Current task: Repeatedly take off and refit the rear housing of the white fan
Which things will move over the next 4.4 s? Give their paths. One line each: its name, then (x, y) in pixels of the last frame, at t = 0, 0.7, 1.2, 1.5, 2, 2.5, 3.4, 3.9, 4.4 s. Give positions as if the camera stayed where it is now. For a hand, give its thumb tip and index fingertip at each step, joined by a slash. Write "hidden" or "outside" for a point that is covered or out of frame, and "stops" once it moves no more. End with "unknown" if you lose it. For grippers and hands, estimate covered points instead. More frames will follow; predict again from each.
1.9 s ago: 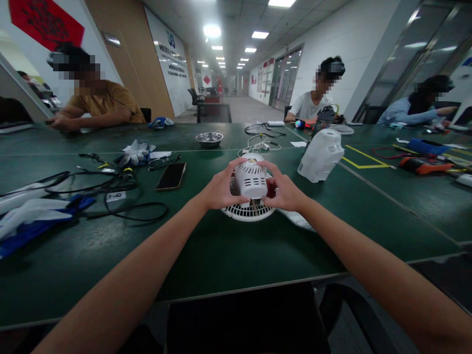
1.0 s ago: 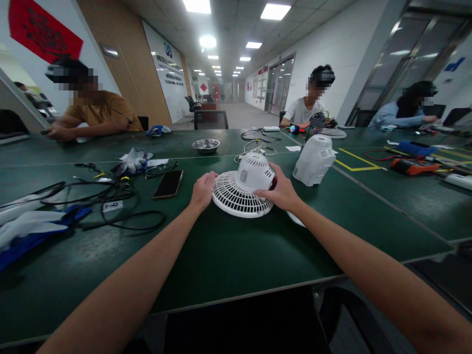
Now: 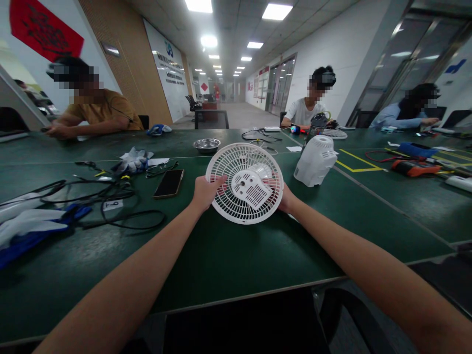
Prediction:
small white vented rear housing: (270, 179) (286, 174) (286, 174) (286, 174) hidden hidden (275, 171) (266, 171) (269, 176)
tall white plastic fan body shell: (316, 160) (318, 157) (315, 158) (318, 138) (293, 153) (299, 157) (311, 163) stops

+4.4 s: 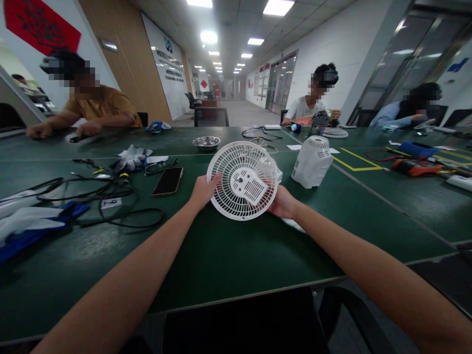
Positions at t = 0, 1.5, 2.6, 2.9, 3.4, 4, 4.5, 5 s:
white round fan grille with motor: (243, 180) (238, 200) (237, 209) (237, 210) (237, 209) (237, 210) (240, 207) (246, 208)
small white vented rear housing: (270, 175) (269, 164) (249, 180) stops
left hand: (221, 173)/(222, 181) (221, 178)/(221, 176) (238, 193)/(237, 184) (240, 194)/(237, 183) (241, 197)/(239, 181) (241, 198)/(240, 180) (239, 196)/(239, 173) (246, 207)/(239, 160)

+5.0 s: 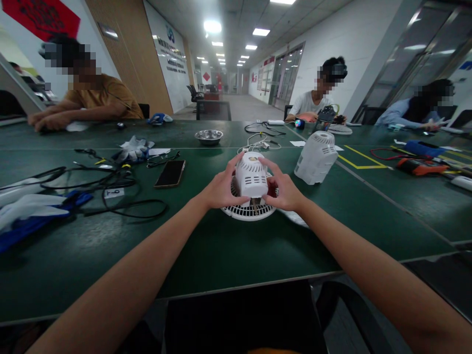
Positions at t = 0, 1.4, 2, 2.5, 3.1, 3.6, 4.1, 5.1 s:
white round fan grille with motor: (249, 202) (246, 191) (248, 172) stops
small white vented rear housing: (251, 176) (256, 168) (259, 173) (274, 161) (288, 168) stops
tall white plastic fan body shell: (316, 157) (316, 157) (316, 157) (316, 157) (320, 153) (314, 153) (318, 134) (314, 150)
left hand: (249, 200)/(243, 153) (226, 169)/(225, 169) (225, 162)/(225, 166) (232, 172)/(229, 172) stops
right hand: (261, 199)/(258, 159) (259, 187)/(267, 154) (271, 169)/(259, 173) (274, 168)/(284, 151) (298, 162)/(303, 147) (302, 169)/(322, 159) (301, 157)/(324, 147) (305, 164)/(325, 151)

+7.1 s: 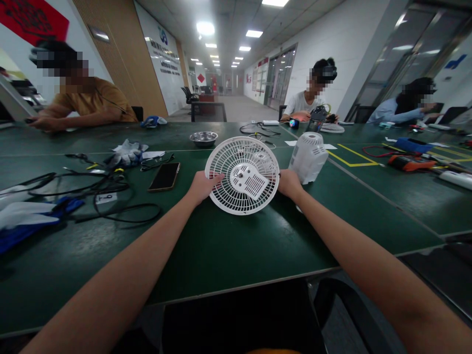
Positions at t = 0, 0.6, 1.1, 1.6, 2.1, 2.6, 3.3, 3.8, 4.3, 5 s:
white round fan grille with motor: (242, 176) (242, 175) (240, 174) (236, 196) (238, 196) (238, 198) (238, 198) (236, 205) stops
small white vented rear housing: (282, 168) (282, 168) (282, 168) (282, 168) (262, 162) (253, 158) (248, 171) (248, 175) stops
left hand: (224, 176)/(222, 177) (224, 175)/(222, 177) (200, 157)/(219, 176) (220, 175)/(223, 176) (220, 173)/(219, 169) (234, 187)/(234, 175) (239, 189)/(234, 169) (239, 192)/(234, 179) (239, 192)/(236, 180) (240, 193)/(238, 179)
right hand: (266, 176)/(272, 181) (260, 167)/(248, 181) (263, 171)/(271, 167) (264, 171)/(266, 165) (263, 176)/(269, 157) (262, 173)/(272, 149) (257, 186)/(258, 159) (255, 191)/(255, 159) (254, 190)/(252, 164) (252, 192)/(252, 166)

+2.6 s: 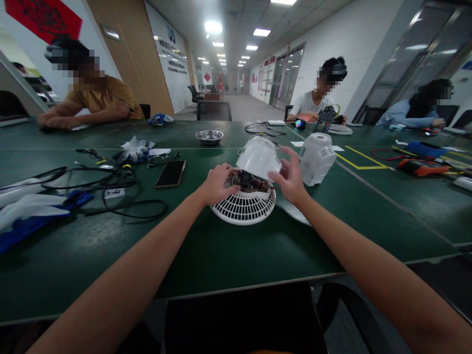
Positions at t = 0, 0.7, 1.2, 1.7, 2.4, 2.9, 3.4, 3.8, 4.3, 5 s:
white round fan grille with motor: (243, 198) (243, 198) (241, 204) (240, 206) (241, 207) (240, 207) (239, 207) (250, 200) stops
small white vented rear housing: (260, 158) (255, 171) (254, 175) (254, 176) stops
left hand: (240, 187)/(240, 175) (245, 189)/(241, 169) (245, 191)/(239, 179) (245, 192)/(242, 179) (246, 193)/(244, 179) (244, 194)/(243, 180) (243, 195)/(244, 176) (247, 196)/(243, 153) (249, 199)/(247, 157) (251, 201)/(247, 158)
right hand: (269, 173)/(280, 149) (263, 187)/(265, 159) (261, 191)/(262, 159) (260, 191)/(259, 163) (258, 193)/(259, 166) (258, 194)/(257, 165) (254, 194)/(258, 167) (261, 189)/(263, 156) (263, 196)/(259, 160) (260, 198)/(258, 162)

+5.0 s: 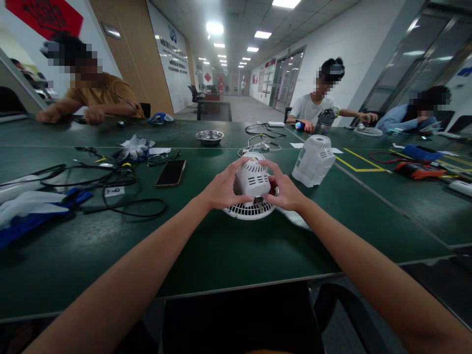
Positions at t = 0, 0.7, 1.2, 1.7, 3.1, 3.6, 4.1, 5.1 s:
white round fan grille with motor: (249, 202) (248, 191) (250, 173) (252, 175) (244, 173) stops
small white vented rear housing: (253, 178) (259, 169) (264, 170) (282, 162) (288, 175) (288, 175) (291, 164) (298, 141)
tall white plastic fan body shell: (313, 160) (313, 160) (313, 160) (313, 160) (323, 137) (298, 148) (320, 154) (324, 158)
left hand: (251, 201)/(248, 158) (226, 170)/(225, 171) (231, 166)/(230, 168) (233, 170)/(230, 173) (226, 171)/(225, 173) stops
right hand: (261, 198)/(258, 162) (262, 188)/(270, 156) (272, 169)/(257, 175) (280, 168)/(286, 154) (308, 155)/(331, 149) (289, 164)/(307, 154) (318, 158)/(343, 147) (295, 159)/(315, 145)

